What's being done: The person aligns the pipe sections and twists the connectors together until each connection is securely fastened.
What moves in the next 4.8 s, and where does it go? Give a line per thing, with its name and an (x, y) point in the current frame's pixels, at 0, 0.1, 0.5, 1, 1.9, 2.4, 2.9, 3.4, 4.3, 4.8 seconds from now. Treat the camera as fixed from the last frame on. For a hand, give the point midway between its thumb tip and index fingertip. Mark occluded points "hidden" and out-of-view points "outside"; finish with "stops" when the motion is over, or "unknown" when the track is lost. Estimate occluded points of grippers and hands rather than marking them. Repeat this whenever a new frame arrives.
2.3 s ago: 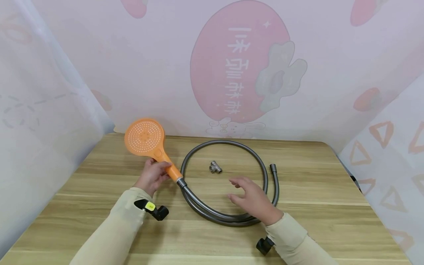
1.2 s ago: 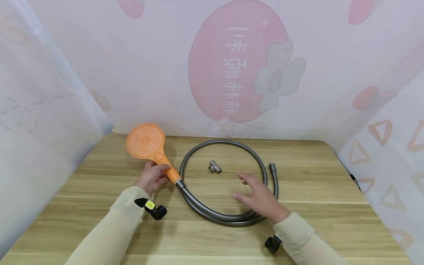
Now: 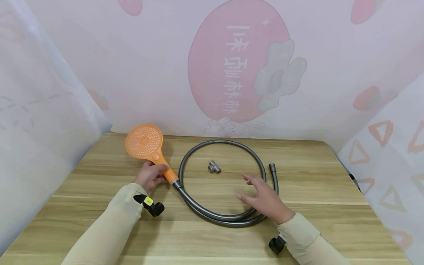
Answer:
right hand: (232, 183) (232, 183) (232, 183) (233, 183) (235, 184) (236, 183) (238, 181) (241, 180) (248, 176) (250, 175)

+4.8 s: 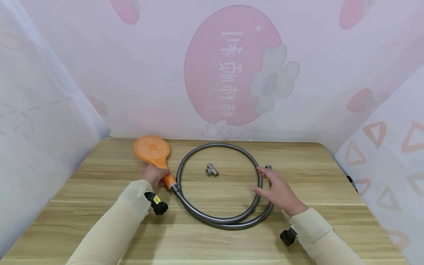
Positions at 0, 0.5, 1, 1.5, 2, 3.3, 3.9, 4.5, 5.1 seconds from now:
left hand: (159, 171) (159, 171) (153, 168) (156, 160) (164, 153) (189, 153) (194, 155) (198, 154) (202, 158)
right hand: (247, 177) (247, 177) (249, 178) (251, 177) (252, 176) (258, 172) (258, 169) stops

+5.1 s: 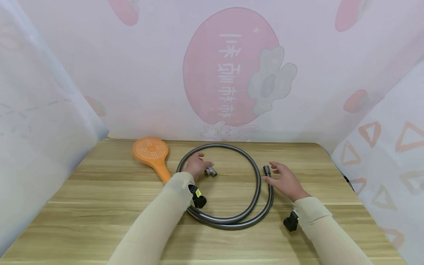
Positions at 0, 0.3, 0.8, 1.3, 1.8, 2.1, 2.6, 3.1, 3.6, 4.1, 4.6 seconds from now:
left hand: (201, 158) (202, 160) (203, 162) (204, 164) (205, 166) (206, 166) (207, 167) (207, 168) (207, 168) (207, 166) (207, 164)

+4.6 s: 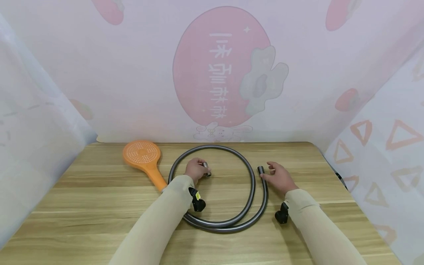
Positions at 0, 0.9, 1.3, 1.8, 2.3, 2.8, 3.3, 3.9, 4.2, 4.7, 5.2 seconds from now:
small metal T-connector: (207, 169) (210, 165) (211, 164) (212, 163) (214, 162) (211, 162) (210, 162) (210, 161) stops
left hand: (201, 166) (204, 162) (205, 160) (205, 159) (207, 158) (204, 157) (203, 157) (203, 157) (203, 157) (202, 156) (201, 154)
right hand: (256, 168) (254, 167) (253, 168) (253, 169) (252, 170) (253, 170) (253, 169) (253, 168) (253, 166) (252, 164) (250, 161)

